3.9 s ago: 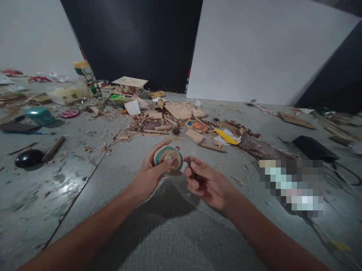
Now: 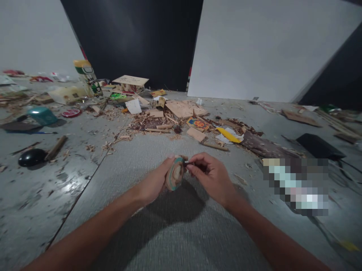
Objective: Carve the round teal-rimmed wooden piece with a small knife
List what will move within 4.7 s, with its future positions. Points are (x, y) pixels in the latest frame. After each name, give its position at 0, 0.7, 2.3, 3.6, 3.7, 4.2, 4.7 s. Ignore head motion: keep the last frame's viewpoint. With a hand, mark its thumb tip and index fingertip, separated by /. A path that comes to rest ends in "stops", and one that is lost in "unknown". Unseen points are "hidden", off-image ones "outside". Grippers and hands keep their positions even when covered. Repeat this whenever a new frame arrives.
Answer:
small flat dark brown scraper piece: (186, 163) (186, 166) (183, 173) (182, 171) (182, 173) stops
right hand: (189, 167)/(188, 166) (188, 168)/(188, 172) (188, 176)/(186, 180) (188, 175)/(184, 179) (188, 175)/(183, 180) (188, 172)/(184, 176) (187, 174)/(184, 179)

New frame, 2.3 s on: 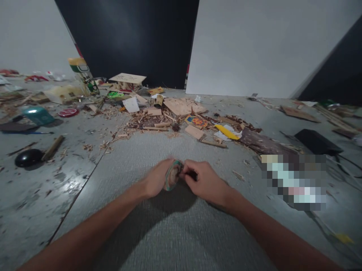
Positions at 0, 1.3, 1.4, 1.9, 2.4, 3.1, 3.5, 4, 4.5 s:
round teal-rimmed wooden piece: hidden (172, 173) (173, 174) (173, 173) (173, 175) (173, 174) (171, 174) (168, 168) (167, 161)
small flat dark brown scraper piece: (181, 171) (180, 169) (180, 170) (181, 169) (180, 172) (180, 163) (178, 165) (180, 168) (187, 160)
right hand: (186, 173)/(184, 178) (185, 172)/(182, 176) (186, 172)/(181, 177) (186, 169)/(182, 173) (185, 172)/(182, 176) (184, 169)/(181, 174) (185, 170)/(181, 175) (185, 173)/(181, 173) (187, 165)/(189, 161)

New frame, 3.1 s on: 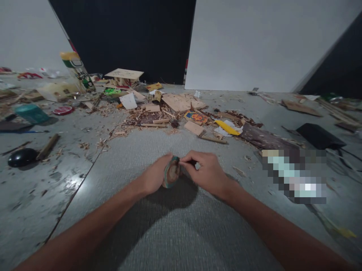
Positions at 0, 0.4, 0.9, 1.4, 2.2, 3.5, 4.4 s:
round teal-rimmed wooden piece: (171, 172) (170, 172) (167, 166) (165, 159) (159, 157) (154, 155) (163, 164)
small flat dark brown scraper piece: (179, 160) (177, 163) (179, 166) (186, 157) (173, 155) (170, 152) (180, 164)
left hand: (177, 162)/(173, 171) (176, 160)/(172, 170) (167, 151)/(175, 164) (175, 159)/(177, 159) (171, 149)/(174, 161) (165, 146)/(169, 153) (174, 155)/(179, 163)
right hand: (183, 166)/(180, 171) (184, 167)/(180, 173) (184, 170)/(180, 170) (186, 162)/(188, 158) (192, 156)/(187, 149) (230, 135)/(194, 130) (185, 169)/(180, 161)

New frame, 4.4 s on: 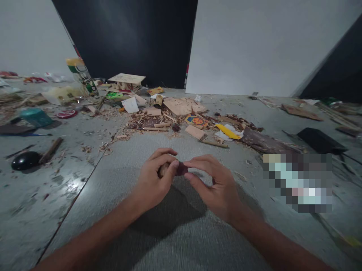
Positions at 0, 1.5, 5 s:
round teal-rimmed wooden piece: (165, 169) (68, 140) (68, 140)
small flat dark brown scraper piece: (182, 169) (181, 165) (192, 152)
right hand: (187, 174)/(182, 166) (185, 170)/(180, 163) (202, 160)/(195, 154)

